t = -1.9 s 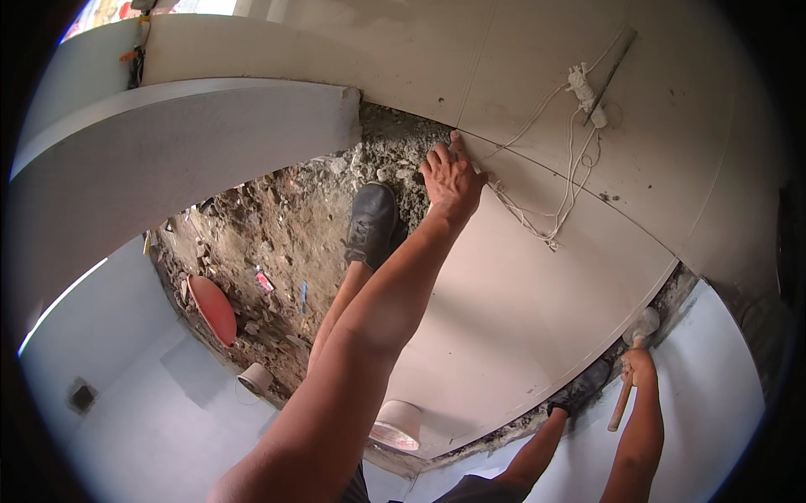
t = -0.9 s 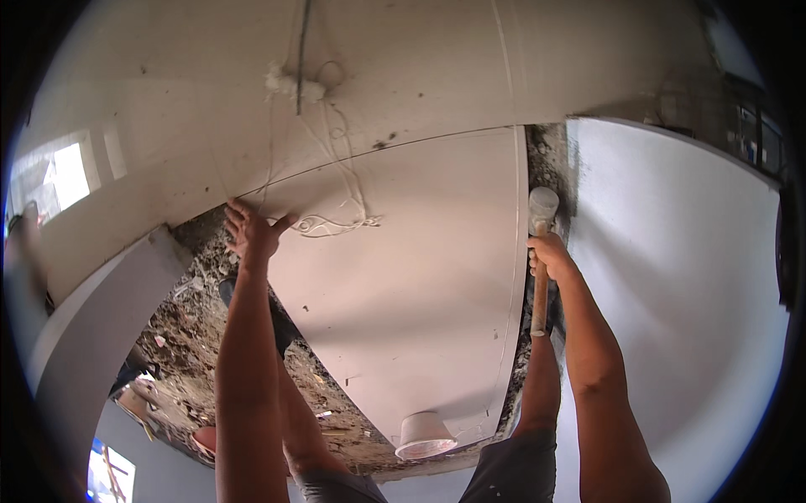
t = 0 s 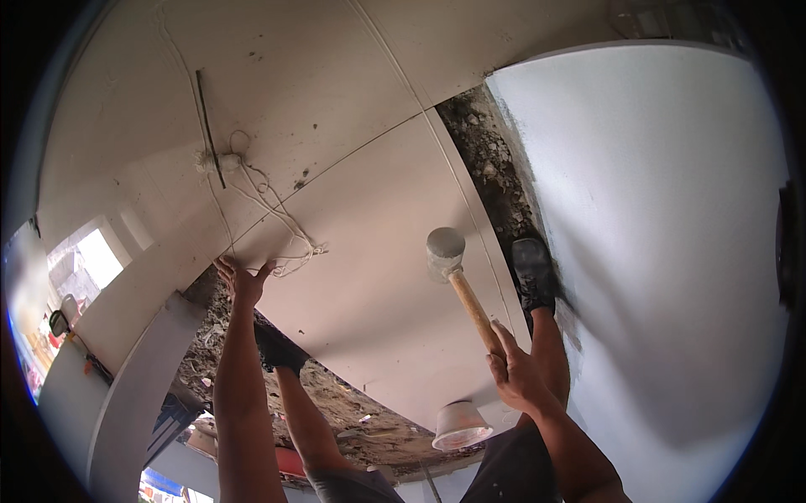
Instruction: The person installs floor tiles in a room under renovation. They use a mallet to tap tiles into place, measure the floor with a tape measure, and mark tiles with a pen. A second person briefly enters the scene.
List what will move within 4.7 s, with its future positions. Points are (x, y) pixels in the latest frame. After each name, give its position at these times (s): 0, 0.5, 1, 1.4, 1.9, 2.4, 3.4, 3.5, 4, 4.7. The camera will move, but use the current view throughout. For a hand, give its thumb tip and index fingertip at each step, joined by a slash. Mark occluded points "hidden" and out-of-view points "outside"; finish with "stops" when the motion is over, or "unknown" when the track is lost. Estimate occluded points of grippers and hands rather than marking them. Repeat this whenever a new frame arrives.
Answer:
rubber mallet with wooden handle: (457, 277) (429, 294) (426, 310) (434, 352) (400, 433) (369, 389) (373, 445) (373, 447) (375, 461) (404, 462)
white bucket with orange tile spacers: (461, 425) (461, 425) (461, 425) (461, 425) (461, 425) (461, 425) (461, 425) (461, 425) (461, 428) (417, 410)
left hand: (273, 266)/(220, 257) (288, 255)/(227, 248) (282, 242)/(224, 234) (250, 341)/(238, 312) (343, 385)/(347, 368) (337, 384)/(343, 367) (331, 433)/(327, 408) (348, 435)/(344, 408) (430, 417)/(422, 407) (353, 363)/(351, 353)
right hand: (494, 356)/(501, 323) (450, 337)/(459, 320) (440, 354)/(451, 331) (425, 377)/(434, 360) (385, 464)/(384, 458) (359, 424)/(362, 419) (324, 489)/(320, 490) (325, 486)/(321, 487) (360, 479)/(356, 481) (392, 481)/(389, 481)

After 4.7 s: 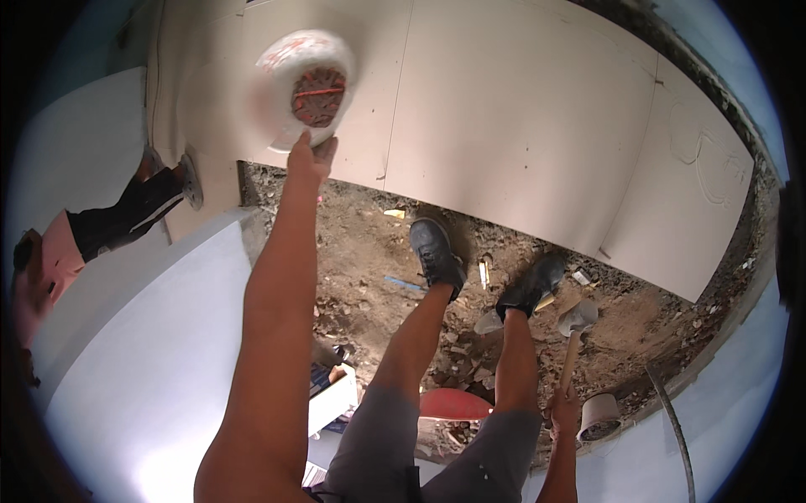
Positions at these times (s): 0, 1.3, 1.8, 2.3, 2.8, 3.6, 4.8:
rubber mallet with wooden handle: (574, 338) (611, 9) (627, 7) (634, 5) (651, 9) (591, 14) (609, 11)
white bucket with orange tile spacers: (302, 92) (278, 108) stops
left hand: (304, 133)/(314, 134) (527, 190)/(493, 170) (526, 190)/(493, 171) unknown
right hand: (558, 384)/(557, 388) (607, 19)/(599, 28) (610, 13)/(602, 24) (614, 9)/(602, 21) (637, 15)/(621, 23) (596, 21)/(595, 43) (609, 18)/(614, 40)

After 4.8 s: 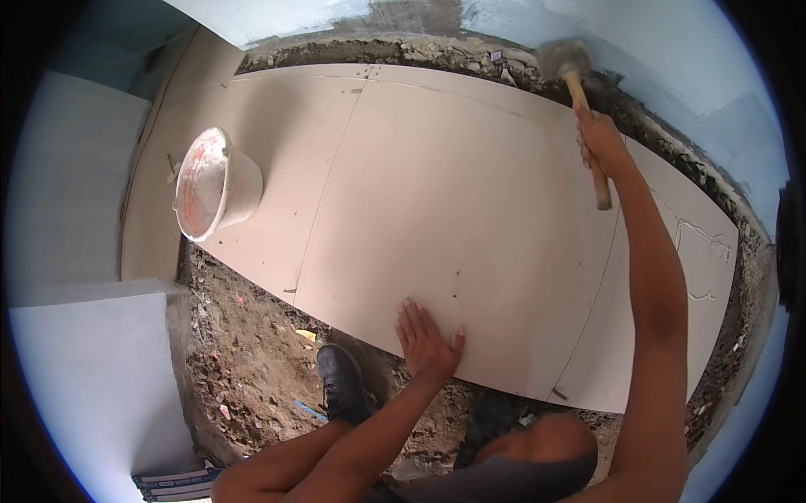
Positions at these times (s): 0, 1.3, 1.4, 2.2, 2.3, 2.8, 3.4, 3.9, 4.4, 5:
rubber mallet with wooden handle: (577, 93) (547, 85) (554, 77) (547, 94) (549, 92) (557, 85) (538, 99) (474, 123) (446, 239) (625, 331)
left hand: (459, 329)/(418, 305) (467, 332)/(426, 306) (468, 332)/(427, 306) (467, 293)/(423, 270) (467, 291)/(423, 267) (469, 297)/(424, 273) (464, 298)/(420, 277) (468, 292)/(425, 267) (403, 290)/(356, 278) (472, 318)/(440, 279)
right hand: (577, 101)/(583, 129) (538, 112)/(550, 120) (539, 108)/(552, 116) (547, 126)/(555, 135) (546, 116)/(553, 127) (546, 125)/(557, 133) (542, 127)/(550, 135) (505, 183)/(510, 175) (469, 273)/(480, 287) (611, 382)/(604, 392)

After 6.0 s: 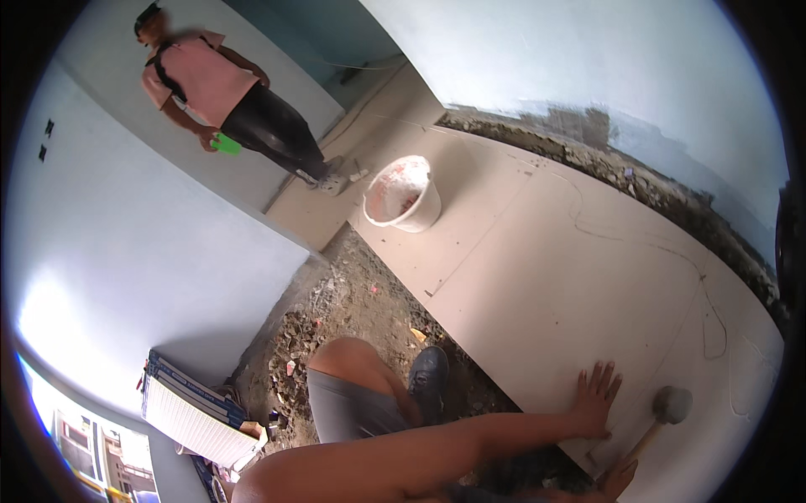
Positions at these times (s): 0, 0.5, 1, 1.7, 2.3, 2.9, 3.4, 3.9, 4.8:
rubber mallet with wooden handle: (656, 426) (676, 395) (662, 413) (667, 397) (685, 400) (420, 324) (500, 69) (292, 116) (212, 19)
left hand: (607, 437)/(618, 374) (609, 441)/(625, 374) (591, 406)/(604, 342) (562, 348)/(551, 282) (482, 358)/(471, 338) (205, 381)/(254, 424) (171, 192)/(197, 209) (190, 203)/(205, 217) (198, 42)/(202, 47)
right hand: (627, 453)/(627, 457) (637, 448)/(631, 456) (636, 438)/(636, 438) (632, 448)/(630, 463) (647, 444)/(646, 452) (357, 459)/(415, 471) (418, 118)/(462, 125) (279, 123)/(297, 123) (205, 34)/(217, 28)

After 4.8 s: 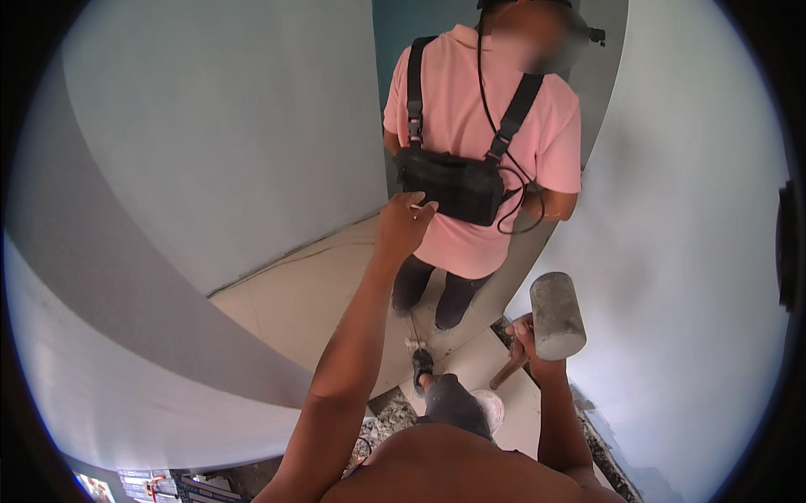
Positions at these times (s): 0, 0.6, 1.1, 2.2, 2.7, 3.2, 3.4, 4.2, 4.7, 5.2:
rubber mallet with wooden handle: (544, 329) (495, 183) (494, 186) (521, 213) (510, 298) (498, 337) (501, 337) (422, 165) (398, 153) (409, 143)
left hand: (434, 206)/(417, 196) (421, 152)/(411, 154) (391, 149)/(389, 149) (420, 195)/(427, 176) (420, 193)/(426, 166) (439, 176)/(443, 158) (448, 187)/(444, 167) (388, 170)/(393, 165) (399, 176)/(401, 166) (412, 189)/(418, 166)
right hand: (517, 327)/(522, 313) (484, 190)/(500, 189) (490, 200)/(505, 180) (508, 217)/(520, 211) (490, 290)/(490, 286) (501, 334)/(503, 328) (502, 334)/(504, 330) (416, 179)/(418, 176) (399, 163)/(397, 163) (409, 153)/(412, 156)

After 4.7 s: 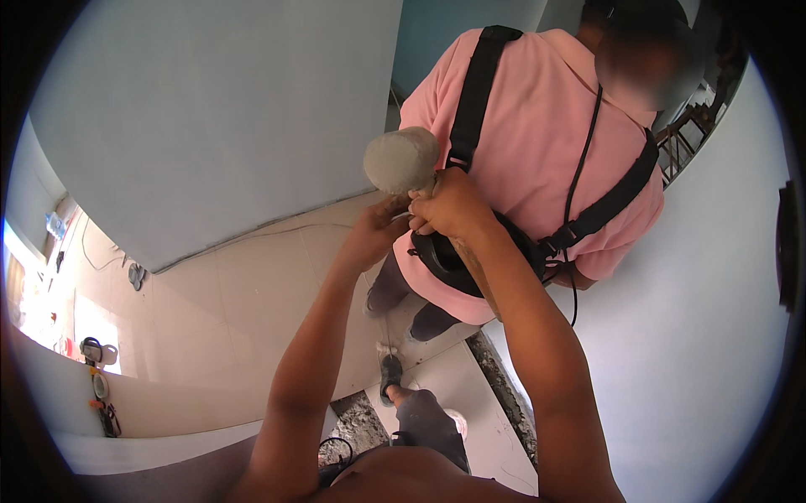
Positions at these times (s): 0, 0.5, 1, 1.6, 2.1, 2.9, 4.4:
rubber mallet with wooden handle: (419, 186) (439, 181) (571, 255) (464, 500) outside outside outside
left hand: (413, 216)/(416, 197) (425, 233)/(440, 204) (424, 225)/(425, 196) (357, 342)/(349, 312) (340, 339)/(333, 316) outside outside
right hand: (418, 202)/(415, 199) (437, 197)/(439, 199) (551, 275)/(553, 263) outside outside outside outside

